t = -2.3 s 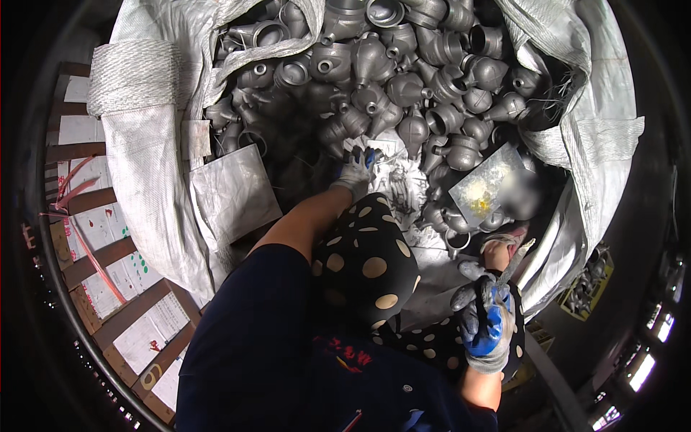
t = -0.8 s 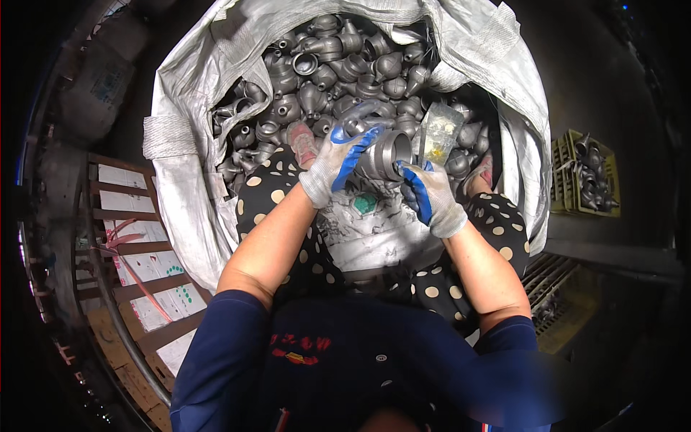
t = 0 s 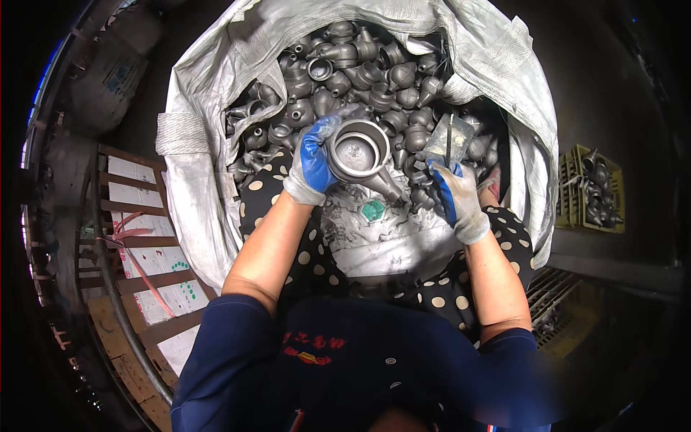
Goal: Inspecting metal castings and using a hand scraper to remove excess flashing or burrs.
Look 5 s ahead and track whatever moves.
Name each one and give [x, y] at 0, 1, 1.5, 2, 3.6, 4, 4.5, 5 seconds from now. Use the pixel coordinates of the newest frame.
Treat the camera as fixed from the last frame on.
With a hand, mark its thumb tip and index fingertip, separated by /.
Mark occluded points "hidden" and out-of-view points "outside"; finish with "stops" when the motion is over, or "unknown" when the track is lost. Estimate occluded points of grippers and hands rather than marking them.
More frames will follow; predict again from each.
metal hand scraper: [448, 146] [419, 132] [406, 126] [415, 143] [451, 148] [445, 150] [444, 155] [410, 170]
gray metal valve casting: [360, 154] [349, 131] [364, 130] [378, 133] [393, 154] [392, 151] [397, 148] [168, 133]
left hand: [330, 122]/[354, 110] [417, 127]/[429, 109] [382, 120]/[394, 106] [344, 136]/[348, 120] [363, 127]/[371, 124] [362, 139]/[373, 129] [364, 126]/[370, 136] [133, 150]/[132, 129]
right hand: [430, 165]/[425, 162] [368, 173]/[369, 163] [394, 157]/[390, 148] [423, 159]/[416, 140] [434, 172]/[428, 171] [438, 169]/[433, 177] [445, 164]/[424, 170] [408, 189]/[397, 187]

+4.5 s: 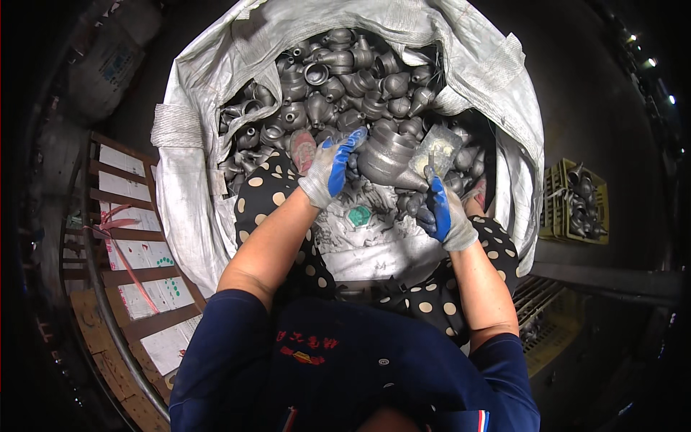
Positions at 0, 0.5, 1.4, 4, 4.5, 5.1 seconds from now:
metal hand scraper: [432, 165] [399, 178] [405, 185] [410, 167] [404, 147] [400, 135]
gray metal valve casting: [388, 157] [166, 127] hidden hidden hidden hidden
left hand: [357, 134]/[362, 143] [130, 140]/[131, 119] [93, 190]/[92, 180] [302, 132]/[314, 127] [304, 122]/[309, 110] [338, 127]/[348, 113]
right hand: [433, 174]/[412, 179] [396, 196]/[386, 194] [404, 193]/[401, 182] [416, 185]/[405, 174] [407, 173]/[399, 163] [391, 166]/[387, 160]

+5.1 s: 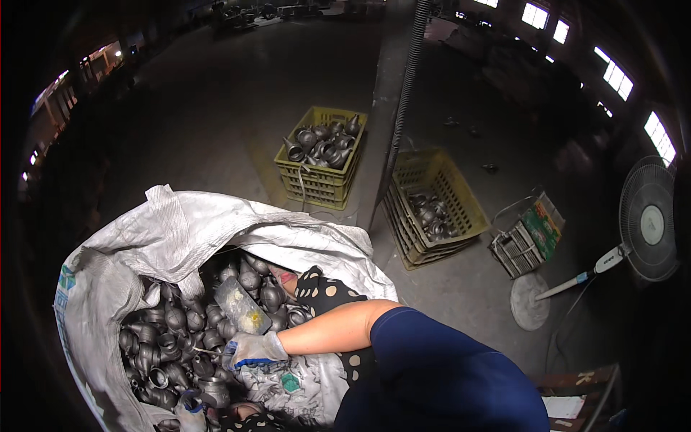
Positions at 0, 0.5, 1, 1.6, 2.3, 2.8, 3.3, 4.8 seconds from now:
metal hand scraper: [209, 352] [219, 366] [227, 364] [237, 335] [235, 365] [238, 366] [242, 358] [233, 348]
gray metal valve casting: [213, 395] [259, 403] [266, 394] [245, 383] [237, 390] [220, 398] [222, 393] [233, 394]
left hand: [199, 393]/[189, 380] [239, 416]/[230, 404] [250, 419]/[247, 401] [241, 409]/[224, 397] [209, 403]/[219, 385] [203, 411]/[201, 396] [202, 415]/[188, 400] [225, 408]/[205, 397]
right hand: [234, 369]/[230, 368] [245, 388]/[242, 384] [243, 379]/[248, 370] [245, 348]/[241, 349] [255, 383]/[251, 382] [252, 381]/[245, 380] [257, 369]/[248, 368] [248, 357]/[255, 364]

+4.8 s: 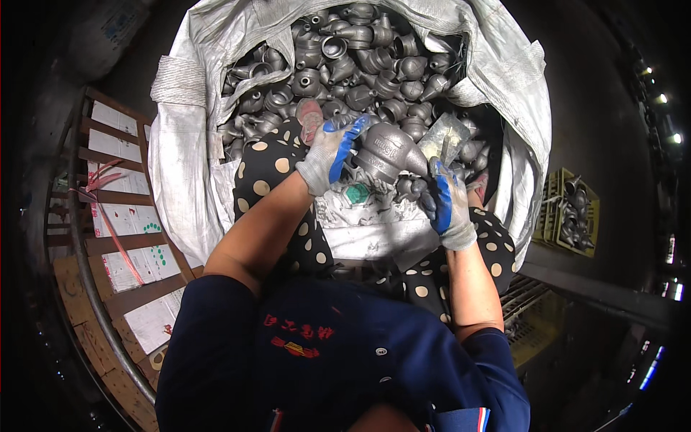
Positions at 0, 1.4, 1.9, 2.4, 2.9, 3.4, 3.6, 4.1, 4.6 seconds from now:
metal hand scraper: [444, 154] [420, 168] [418, 170] [413, 163] [414, 151] [434, 145] [453, 144] [461, 144] [459, 144]
gray metal valve casting: [387, 151] [37, 205] hidden hidden hidden hidden hidden hidden hidden
gray metal valve casting: hidden hidden hidden [311, 87] [327, 90] [389, 113] [396, 124] [402, 129] [409, 129]
right hand: [434, 170]/[425, 177] [422, 193]/[413, 168] [415, 179]/[404, 170] [413, 177]/[401, 170] [412, 171]/[400, 159] [424, 157]/[419, 155] [431, 163]/[433, 157] [440, 163]/[436, 157] [450, 162]/[441, 162]

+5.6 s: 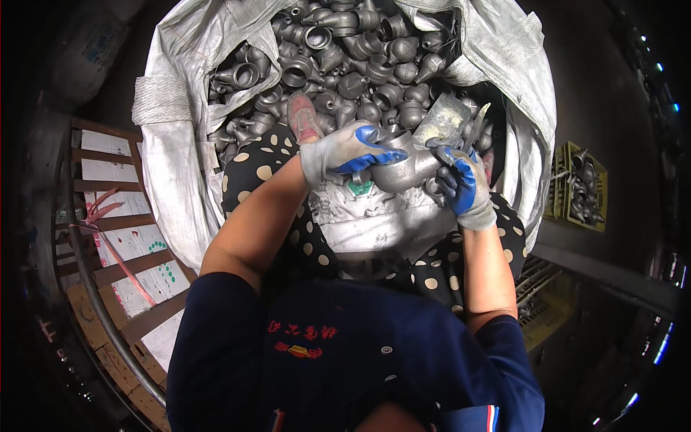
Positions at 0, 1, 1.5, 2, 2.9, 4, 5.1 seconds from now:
metal hand scraper: [475, 130] [404, 152] [404, 151] [405, 155] [401, 159] [459, 124] [474, 123]
gray metal valve casting: [402, 164] [375, 130] [376, 129] [376, 130] [377, 128] [401, 147] [412, 135]
left hand: [385, 164]/[403, 150] [366, 152]/[372, 108] [369, 139]/[377, 115] [371, 148]/[376, 122] [369, 144]/[374, 116] [388, 164]/[399, 127] [379, 127]/[390, 117]
right hand: [450, 153]/[439, 148] [423, 183]/[419, 160] [422, 181]/[420, 161] [422, 180]/[418, 161] [417, 185]/[416, 158] [443, 136]/[436, 126] [458, 135]/[452, 130]

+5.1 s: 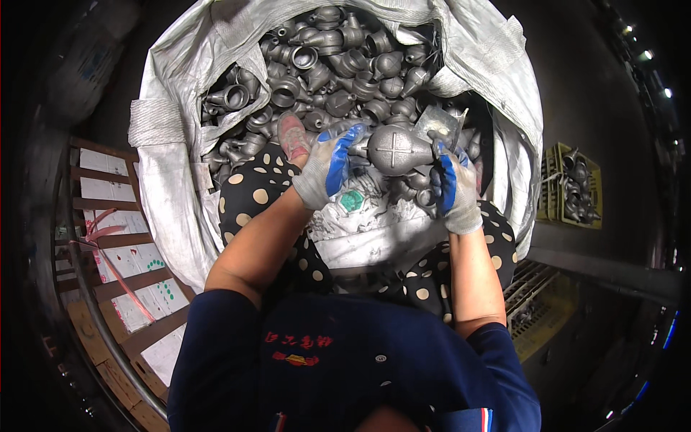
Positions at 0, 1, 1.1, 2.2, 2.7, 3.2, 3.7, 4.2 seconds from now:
metal hand scraper: [458, 132] [450, 139] [452, 142] [424, 148] [414, 153] [405, 161] [405, 163] [408, 148]
gray metal valve casting: [396, 149] [388, 149] [388, 153] [348, 145] [58, 270] hidden hidden hidden
gray metal valve casting: hidden hidden hidden hidden hidden hidden [290, 89] [322, 98]
left hand: [363, 142]/[374, 132] [354, 125]/[363, 125] [356, 129]/[367, 126] [290, 105]/[315, 95] [41, 280]/[44, 284] [119, 166]/[124, 155] [295, 84]/[299, 85] [332, 126]/[339, 100]
right hand: [442, 146]/[436, 141] [439, 151]/[430, 164] [438, 153]/[430, 161] [423, 167]/[414, 164] [412, 167]/[398, 160] [404, 178]/[392, 171] [404, 183]/[396, 173] [401, 169]/[392, 158]

